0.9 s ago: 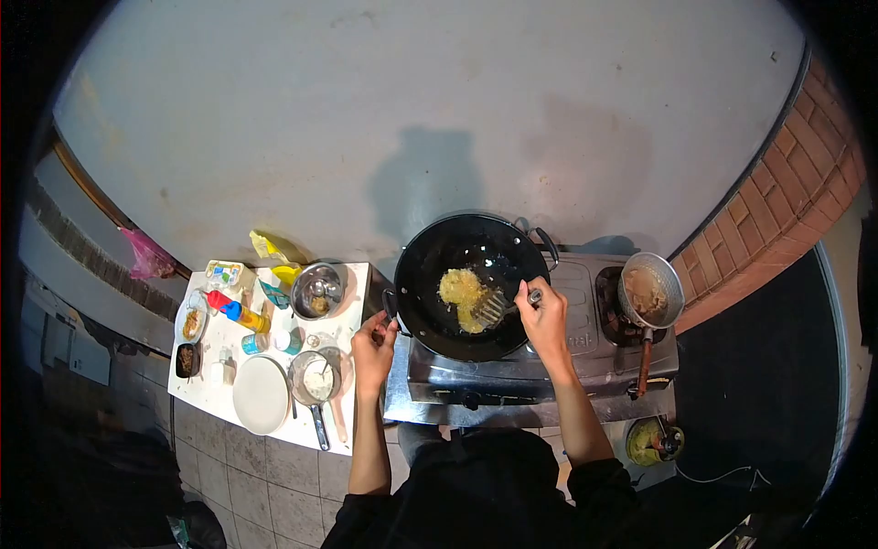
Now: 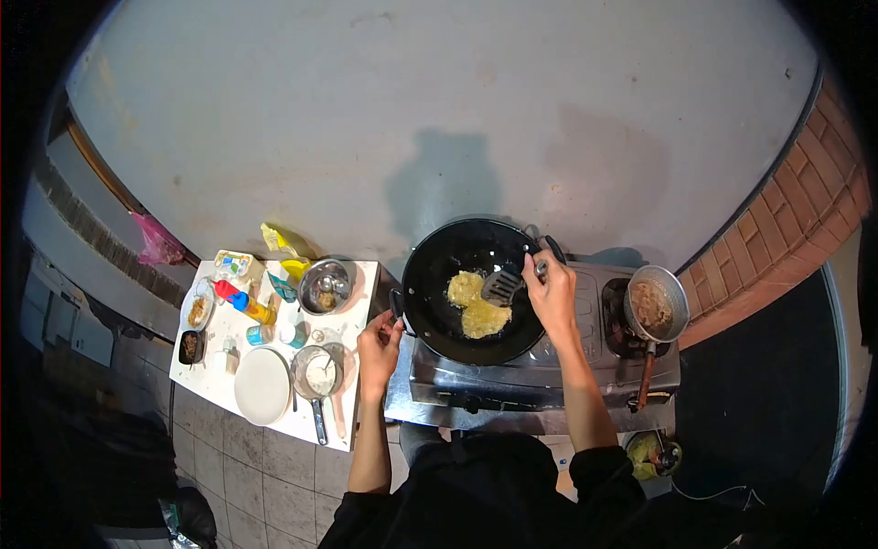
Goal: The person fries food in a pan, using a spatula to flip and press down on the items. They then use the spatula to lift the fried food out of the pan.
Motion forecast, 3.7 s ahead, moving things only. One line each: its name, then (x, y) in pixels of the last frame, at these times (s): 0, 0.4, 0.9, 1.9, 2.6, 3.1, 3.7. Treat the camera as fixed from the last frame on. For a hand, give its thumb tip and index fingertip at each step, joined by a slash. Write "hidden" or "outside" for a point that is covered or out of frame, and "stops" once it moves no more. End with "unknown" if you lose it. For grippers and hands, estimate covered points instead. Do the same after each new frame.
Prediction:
slotted metal spatula: (516, 281) (509, 271) (501, 271) (511, 302) (542, 327) (545, 349) (540, 343)
smaller golden fritter: (465, 288) (465, 288) (447, 293) (458, 296) stops
right hand: (525, 260)/(536, 270) (510, 259)/(518, 259) (522, 251)/(524, 256) (546, 315)/(543, 308) (589, 352)/(585, 344) (590, 380)/(587, 371) (576, 368)/(583, 365)

